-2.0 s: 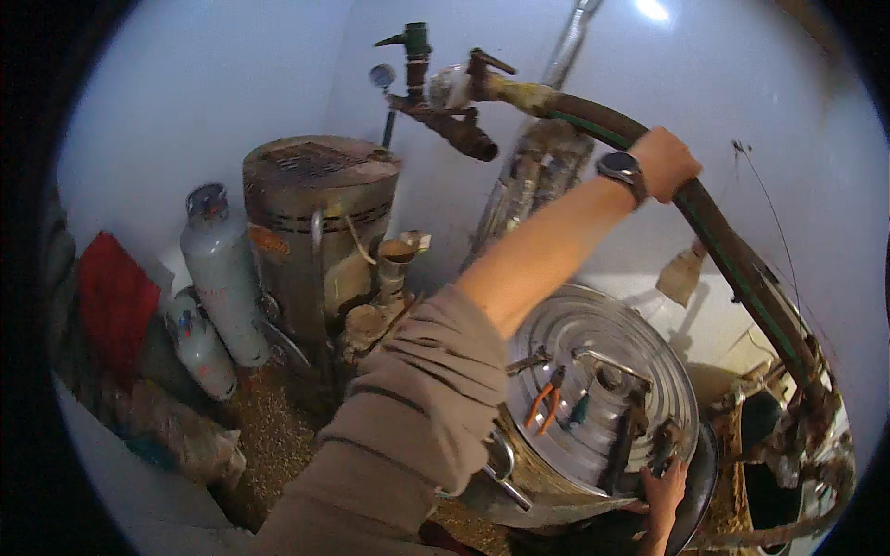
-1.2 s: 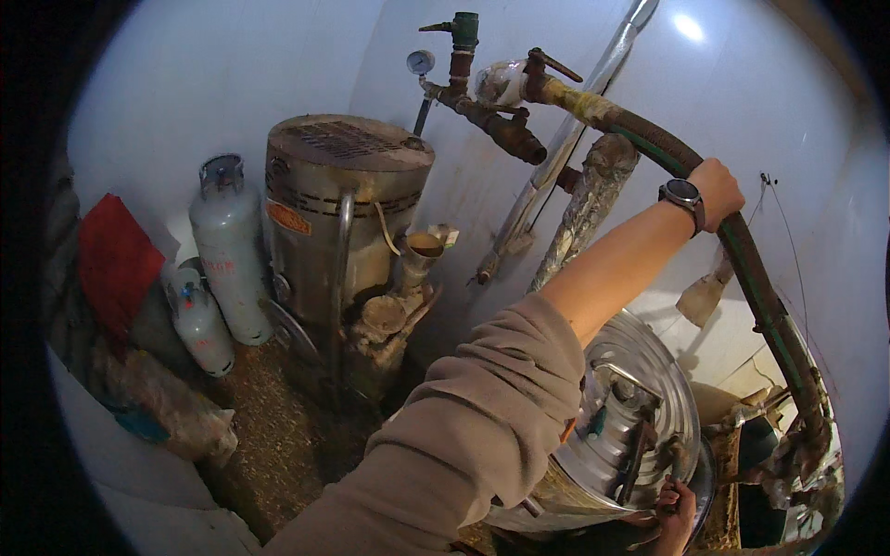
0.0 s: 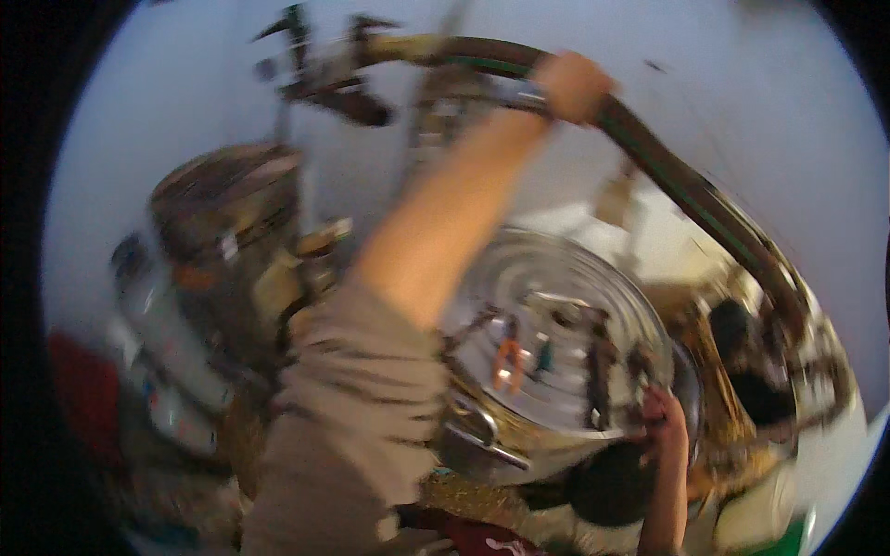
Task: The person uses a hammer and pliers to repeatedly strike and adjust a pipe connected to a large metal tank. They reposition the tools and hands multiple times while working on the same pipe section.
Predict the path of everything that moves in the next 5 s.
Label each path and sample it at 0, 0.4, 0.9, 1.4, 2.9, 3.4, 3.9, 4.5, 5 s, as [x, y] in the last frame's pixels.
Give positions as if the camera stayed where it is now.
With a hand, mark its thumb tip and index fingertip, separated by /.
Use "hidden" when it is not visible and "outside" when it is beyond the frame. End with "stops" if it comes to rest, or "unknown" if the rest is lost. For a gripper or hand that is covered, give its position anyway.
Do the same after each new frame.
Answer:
hammer with dark grip: [645, 382] [704, 389] [775, 351] [776, 338] [781, 348] [655, 372] [641, 371] [562, 368] hidden
left hand: [581, 114]/[592, 95] [564, 100]/[586, 84] [587, 145]/[627, 119] [593, 130]/[624, 118] [590, 133]/[619, 119] [612, 153]/[637, 130] [326, 94]/[325, 71] [328, 127]/[333, 137] [346, 116]/[374, 114]
right hand: [655, 387]/[651, 390] [700, 414]/[691, 404] [764, 365]/[752, 352] [748, 360]/[746, 351] [751, 362]/[754, 356] [654, 400]/[646, 403] [648, 383]/[646, 389] [473, 77]/[477, 72] [359, 20]/[404, 22]

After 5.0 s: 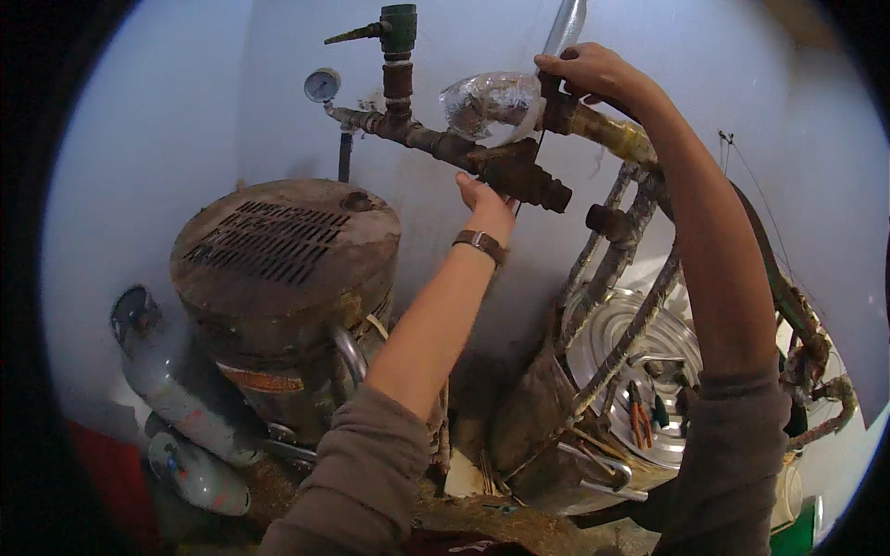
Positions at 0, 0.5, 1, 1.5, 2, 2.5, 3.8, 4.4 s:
hammer with dark grip: hidden hidden hidden hidden hidden hidden [729, 432] [565, 450]
left hand: [457, 168]/[483, 166] [494, 168]/[503, 171] [529, 206]/[522, 199] [516, 168]/[526, 164] [498, 163]/[518, 146] [503, 184]/[495, 163] [287, 272]/[298, 264] [208, 307]/[206, 291]
right hand: [530, 60]/[564, 75] [519, 69]/[547, 87] [539, 78]/[557, 82] [548, 69]/[564, 75] [546, 65]/[566, 68] unknown

